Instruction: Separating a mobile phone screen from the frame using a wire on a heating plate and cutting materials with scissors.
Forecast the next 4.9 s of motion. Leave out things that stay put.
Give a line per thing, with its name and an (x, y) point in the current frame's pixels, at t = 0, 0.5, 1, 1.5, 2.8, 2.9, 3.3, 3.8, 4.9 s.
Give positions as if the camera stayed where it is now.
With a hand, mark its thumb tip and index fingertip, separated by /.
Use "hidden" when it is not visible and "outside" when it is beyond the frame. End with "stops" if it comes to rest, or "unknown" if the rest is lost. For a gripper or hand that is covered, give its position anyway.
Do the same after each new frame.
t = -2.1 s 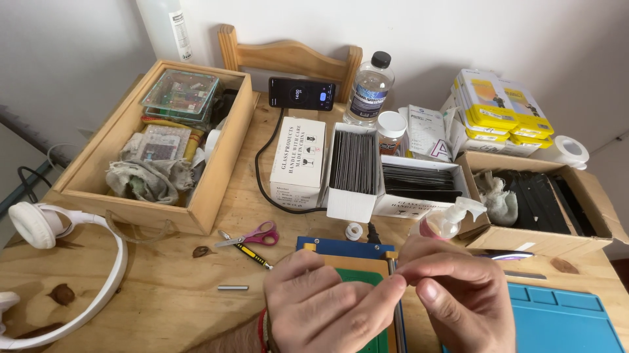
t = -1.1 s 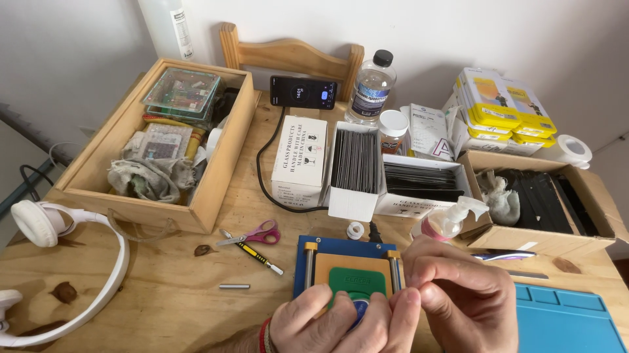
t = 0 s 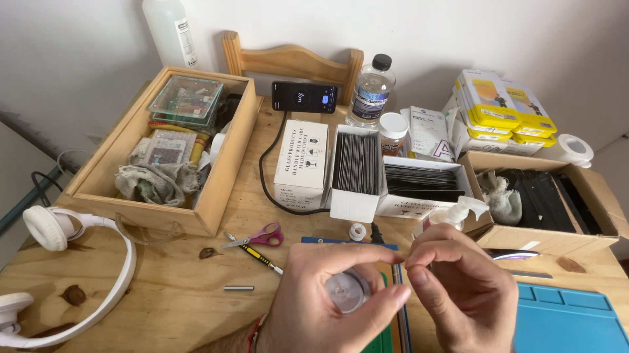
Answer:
small round wire spool: (345, 291) (326, 283) (300, 230) (279, 240) (140, 219) (141, 223) (248, 272) (306, 287) (319, 299)
silver metal tube handle: (239, 288) (239, 288) (239, 288) (239, 288) hidden hidden (420, 229) (387, 258) (374, 275)
left hand: (404, 284)/(401, 269) (379, 257)/(379, 269) (318, 201)/(315, 218) (307, 218)/(295, 217) (159, 175)/(170, 181) (161, 178)/(174, 181) (291, 237)/(300, 243) (351, 251)/(352, 265) (359, 267)/(361, 282)
right hand: (414, 270)/(410, 269) (418, 261)/(412, 256) (355, 247)/(356, 223) (333, 205)/(340, 204) (188, 218)/(187, 203) (209, 230)/(212, 223) (396, 243)/(400, 224) (400, 258)/(399, 246) (391, 276)/(391, 266)

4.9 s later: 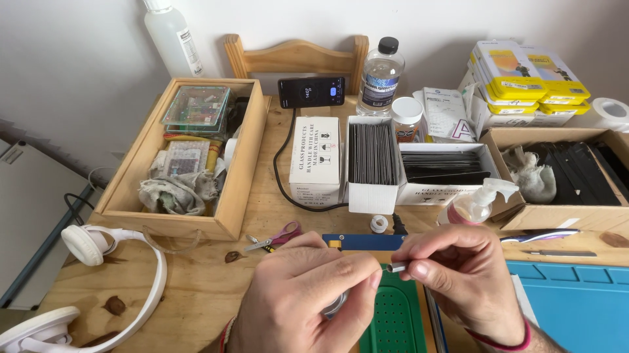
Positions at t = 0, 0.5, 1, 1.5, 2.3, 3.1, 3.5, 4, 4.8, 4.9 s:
small round wire spool: (334, 304) (332, 303) (331, 281) hidden hidden (367, 285) (361, 284) hidden hidden hidden
silver metal tube handle: (397, 267) (399, 269) (380, 263) (297, 222) (338, 222) (404, 281) (403, 277) (405, 270) (399, 264) (398, 265)
small metal collet tip: hidden hidden hidden hidden hidden (429, 266) (401, 274) hidden hidden hidden
left hand: (372, 268)/(377, 282) (398, 300)/(388, 268) (384, 263)/(375, 259) (267, 215)/(256, 220) (312, 232)/(299, 245) (404, 286)/(385, 282) (403, 284)/(381, 281) (402, 273)/(368, 281) (409, 264)/(372, 266) (417, 275)/(384, 255)
right hand: (412, 271)/(411, 260) (413, 272)/(410, 262) (402, 252)/(385, 232) (296, 229)/(302, 233) (307, 234)/(317, 227) (439, 267)/(432, 261) (421, 276)/(407, 278) (409, 272)/(401, 274) (405, 263)/(406, 257) (405, 259)/(405, 256)

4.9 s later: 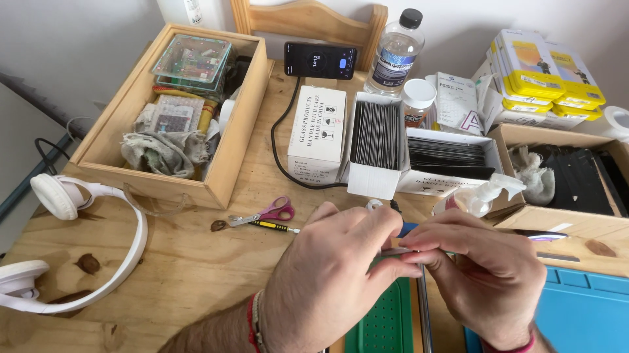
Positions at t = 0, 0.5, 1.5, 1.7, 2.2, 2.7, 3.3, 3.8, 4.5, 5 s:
silver metal tube handle: (395, 252) (406, 261) (410, 260) (406, 263) (408, 262) (416, 261) (415, 264) (412, 270) (421, 265) (413, 265)
left hand: (423, 267)/(391, 242) (409, 257)/(392, 268) (428, 267)/(402, 264) (420, 268)/(388, 262) (413, 261)/(391, 269) (409, 256)/(396, 268) (406, 252)/(396, 261) (402, 259)/(387, 273) (415, 262)/(411, 263) (404, 252)/(387, 267)
right hand: (411, 248)/(411, 245) (418, 263)/(419, 264) (424, 265)/(423, 261) (423, 265)/(420, 265) (425, 267)/(422, 273) (433, 265)/(427, 269) (427, 266)/(432, 274) (419, 266)/(424, 275) (431, 266)/(435, 277) (427, 268)/(430, 275)

